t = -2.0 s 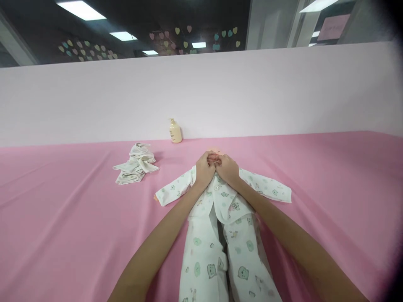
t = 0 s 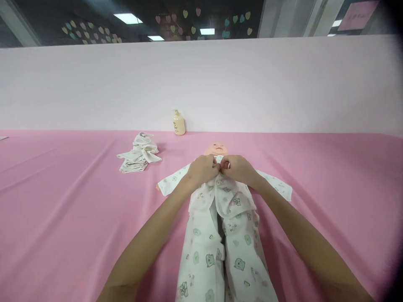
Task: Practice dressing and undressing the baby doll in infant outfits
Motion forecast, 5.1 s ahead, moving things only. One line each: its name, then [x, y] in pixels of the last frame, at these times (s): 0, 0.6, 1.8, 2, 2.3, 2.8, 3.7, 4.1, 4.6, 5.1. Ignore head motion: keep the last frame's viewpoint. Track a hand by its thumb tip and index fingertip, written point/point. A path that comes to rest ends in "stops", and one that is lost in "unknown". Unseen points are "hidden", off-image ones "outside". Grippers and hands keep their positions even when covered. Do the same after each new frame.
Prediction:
white patterned baby shirt: [222, 186] [221, 185] [222, 187] [222, 186] [222, 187] [222, 188] [247, 178] stops
white patterned baby pants: [224, 252] [224, 252] [224, 252] [224, 252] [224, 252] [224, 252] [224, 252] [223, 244] [224, 260] [224, 283]
left hand: [215, 167]/[217, 167] [217, 160]/[215, 168] [213, 178]/[221, 164] [211, 177]/[219, 164] [212, 175]/[218, 163] [217, 181]/[225, 170] [158, 162]/[156, 161] [217, 167]/[220, 158] [208, 193]/[211, 179] [216, 284]/[212, 240]
right hand: [225, 169]/[222, 171] [222, 165]/[222, 169] [218, 181]/[220, 184] [218, 182]/[216, 182] [213, 181]/[214, 175] [216, 175]/[215, 178] unknown

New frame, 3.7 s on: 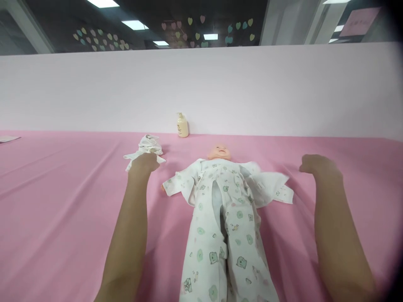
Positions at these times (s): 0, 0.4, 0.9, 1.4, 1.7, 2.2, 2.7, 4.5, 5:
white patterned baby pants: [225, 239] [226, 253] outside outside outside outside outside hidden hidden
left hand: [163, 162]/[162, 162] [219, 168]/[222, 159] [212, 193]/[214, 179] [219, 280]/[216, 238] [219, 274]/[213, 260] outside outside unknown

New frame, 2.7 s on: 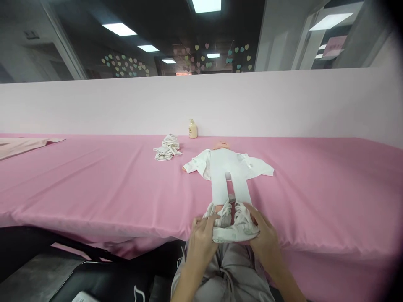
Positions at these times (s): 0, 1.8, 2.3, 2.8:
white patterned baby pants: [230, 225] [239, 275] [244, 277] [240, 284]
left hand: [212, 228]/[219, 218] [221, 271]/[226, 255] outside/[237, 287] outside
right hand: [249, 223]/[244, 204] [254, 257]/[264, 277] [251, 284]/[251, 282] [250, 282]/[244, 283]

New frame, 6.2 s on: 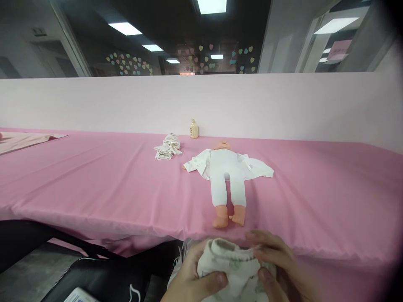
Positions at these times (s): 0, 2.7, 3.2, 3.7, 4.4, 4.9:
white patterned baby pants: [233, 268] [158, 170] [152, 172] stops
left hand: [225, 275]/[220, 241] [154, 163]/[156, 165] [158, 158]/[154, 151] [207, 153]/[204, 153] [198, 160]/[200, 153] [198, 165]/[200, 160]

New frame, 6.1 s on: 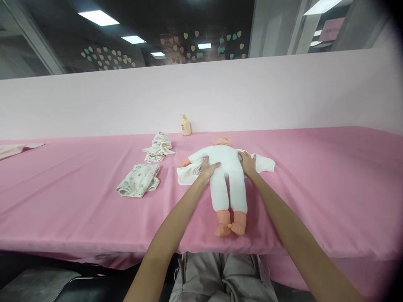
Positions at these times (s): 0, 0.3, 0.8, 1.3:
baby doll: [225, 164] [223, 163] [210, 158] [205, 153]
white patterned baby shirt: [246, 165] [244, 165] [237, 170] [244, 167]
left hand: [222, 163]/[209, 154] [218, 162]/[206, 154] [203, 156]/[198, 148] [196, 152]/[195, 146]
right hand: [242, 159]/[238, 153] [246, 162]/[243, 154] [253, 165]/[253, 157] [217, 143]/[208, 148]

